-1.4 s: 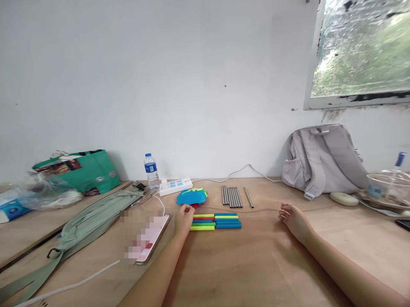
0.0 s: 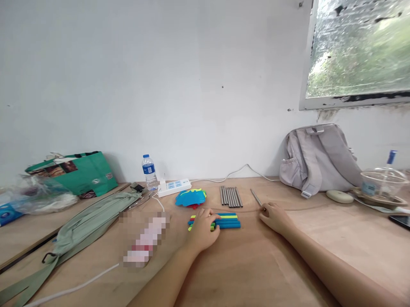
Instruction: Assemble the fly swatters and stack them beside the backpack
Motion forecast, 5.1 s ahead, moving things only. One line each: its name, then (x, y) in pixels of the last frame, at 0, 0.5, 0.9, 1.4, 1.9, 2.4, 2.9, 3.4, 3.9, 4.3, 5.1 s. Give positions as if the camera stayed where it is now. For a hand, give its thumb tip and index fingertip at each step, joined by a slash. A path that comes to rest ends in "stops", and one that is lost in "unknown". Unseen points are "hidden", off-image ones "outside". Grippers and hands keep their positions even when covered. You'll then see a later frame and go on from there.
metal rod: (256, 199) (259, 204) (253, 211) (258, 213) (261, 216) (262, 219) (263, 226) (266, 229) (267, 213) (256, 205) (271, 199)
blue handle grip: (229, 226) (230, 227) (231, 230) (232, 233) (232, 228) (238, 230) (240, 235) (246, 238) (247, 224) (271, 240) (271, 228)
left hand: (216, 226)/(222, 220) (220, 231)/(226, 229) (223, 234)/(229, 231) (224, 236)/(227, 234) (224, 232)/(225, 231) (231, 236)/(232, 234) (231, 240)/(231, 240) (238, 243)/(238, 245) (219, 219)/(221, 215) (187, 210)/(195, 209) (189, 209)/(194, 202)
right hand: (262, 214)/(261, 212) (263, 211)/(267, 210) (252, 215)/(253, 217) (248, 222)/(252, 220) (258, 211)/(256, 220) (251, 219)/(246, 223) (246, 225)/(242, 238) (250, 225)/(240, 234) (255, 212)/(252, 220) (263, 204)/(259, 212) (270, 198)/(266, 208)

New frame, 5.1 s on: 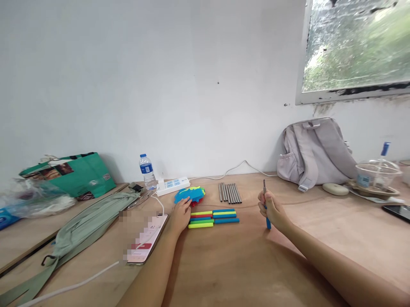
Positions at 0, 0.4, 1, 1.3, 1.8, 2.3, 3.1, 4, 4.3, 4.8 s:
metal rod: (265, 193) (262, 192) (249, 205) (242, 211) (244, 211) (243, 222) (240, 224) (286, 189) (299, 199) (295, 187)
blue handle grip: (268, 222) (267, 222) (273, 216) (276, 212) (282, 206) (280, 218) (281, 226) (301, 197) (312, 202) (309, 197)
blue mesh swatter head: (189, 195) (191, 190) (208, 198) (213, 201) (211, 214) (210, 222) (204, 223) (263, 177) (278, 187) (275, 171)
left hand: (188, 207)/(193, 199) (189, 201)/(190, 189) (203, 202)/(198, 197) (206, 205)/(201, 199) (214, 218)/(212, 205) (217, 225)/(216, 214) (216, 228)/(224, 223) (186, 200)/(186, 200) stops

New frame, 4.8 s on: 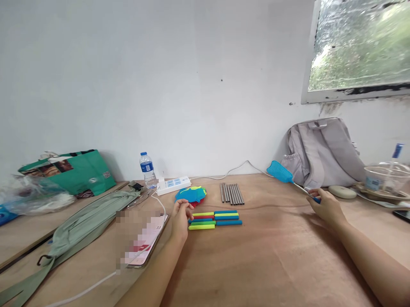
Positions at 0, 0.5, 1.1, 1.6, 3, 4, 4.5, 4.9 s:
metal rod: (301, 188) (297, 184) (283, 189) (250, 225) (305, 199) (308, 201) stops
blue handle grip: (316, 200) (310, 196) (303, 208) (294, 223) (346, 222) (336, 217) stops
blue mesh swatter head: (280, 171) (277, 162) (262, 169) (220, 227) (285, 188) stops
metal rod: (240, 194) (240, 194) (240, 194) (240, 194) (240, 194) (240, 195) (252, 216) (267, 227)
left hand: (188, 203)/(186, 203) (188, 203)/(187, 203) (197, 203)/(195, 200) (230, 228)/(225, 217) (189, 205)/(187, 204) (217, 225)/(225, 220) (217, 226)/(225, 223) (220, 227)/(227, 225)
right hand: (307, 197)/(308, 194) (299, 192)/(300, 188) (285, 193)/(286, 200) (253, 228)/(252, 230) (308, 201)/(308, 200) (245, 199)/(242, 202) (257, 220)/(251, 220) (250, 225)/(248, 226)

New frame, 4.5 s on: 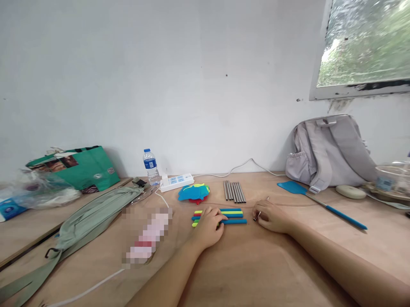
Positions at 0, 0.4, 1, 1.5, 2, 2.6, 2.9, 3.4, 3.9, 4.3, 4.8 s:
metal rod: (258, 215) (274, 226) (260, 228) (272, 232) (263, 221) (265, 230) (264, 232) (266, 229) (269, 230) (271, 226) (282, 211)
blue handle grip: (234, 222) (237, 223) (241, 227) (242, 233) (242, 227) (247, 235) (248, 237) (243, 236) (248, 240) (251, 235) (314, 209)
blue mesh swatter head: (193, 193) (193, 193) (193, 193) (193, 193) (193, 193) (193, 193) (193, 193) (193, 193) (193, 193) (195, 193) (207, 190)
left hand: (222, 224)/(229, 221) (224, 225)/(231, 223) (228, 229)/(235, 227) (234, 238)/(237, 231) (236, 233)/(237, 230) (242, 241)/(243, 238) (243, 243)/(242, 240) (217, 211)/(219, 210) (184, 210)/(188, 204) (183, 208)/(190, 200) (203, 196)/(196, 186)
right hand: (262, 218)/(256, 219) (255, 223)/(253, 224) (259, 229)/(255, 231) (275, 236)/(266, 231) (269, 227)/(266, 223) (270, 235)/(263, 227) (268, 237)/(261, 230) (264, 234)/(261, 229) (266, 236)/(265, 231) (269, 233)/(268, 228) (278, 201)/(279, 210)

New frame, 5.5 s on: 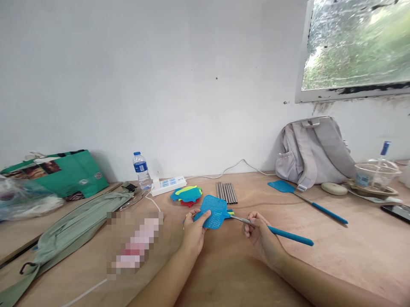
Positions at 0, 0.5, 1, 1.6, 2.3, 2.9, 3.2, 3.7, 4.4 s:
metal rod: (248, 222) (249, 222) (257, 225) (256, 230) (243, 215) (243, 220) (242, 220) (240, 221) (298, 189)
blue handle grip: (291, 236) (289, 231) (289, 220) (280, 224) (267, 210) (263, 217) (262, 218) (259, 221) (317, 197)
blue mesh swatter head: (213, 211) (215, 213) (218, 233) (220, 238) (208, 224) (209, 228) (210, 227) (204, 225) (276, 180)
left hand: (209, 210)/(198, 211) (213, 212)/(199, 214) (225, 228)/(221, 217) (229, 236)/(225, 224) (215, 220)/(213, 208) (218, 224)/(213, 215) (217, 224)/(213, 214) (213, 222)/(211, 211) (180, 202)/(183, 201)
right hand: (250, 218)/(251, 222) (250, 217)/(252, 222) (255, 219)/(257, 224) (252, 225)/(248, 231) (261, 202)/(264, 209) (258, 207)/(272, 223) (257, 208)/(270, 224) (258, 218)/(267, 229) (306, 197)/(309, 197)

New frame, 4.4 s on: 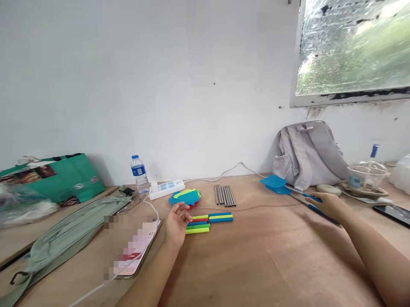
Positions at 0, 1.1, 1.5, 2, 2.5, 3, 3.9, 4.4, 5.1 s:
metal rod: (295, 190) (298, 198) stops
blue handle grip: (313, 198) (321, 211) (323, 212) stops
blue mesh swatter head: (274, 182) (278, 187) stops
metal rod: (233, 195) (233, 195) (233, 195) (233, 195) (233, 195) (233, 195) (236, 195) (243, 198) (268, 206)
blue handle grip: (221, 220) (221, 220) (221, 220) (221, 220) (223, 220) (227, 222) (241, 231) (238, 232) (230, 219)
left hand: (180, 205)/(183, 204) (184, 209)/(182, 210) (183, 208)/(182, 210) (197, 212)/(197, 215) (214, 230)/(219, 218) (217, 232)/(225, 223) (224, 240)/(236, 240) (224, 240)/(233, 232) (217, 226)/(221, 216)
right hand: (303, 198)/(305, 198) (316, 208)/(322, 212) (310, 208)/(312, 206) (253, 216)/(247, 214) (240, 203)/(235, 204) (240, 204)/(235, 205) (241, 206)/(238, 206) (247, 205)/(250, 204) (253, 210)/(254, 209)

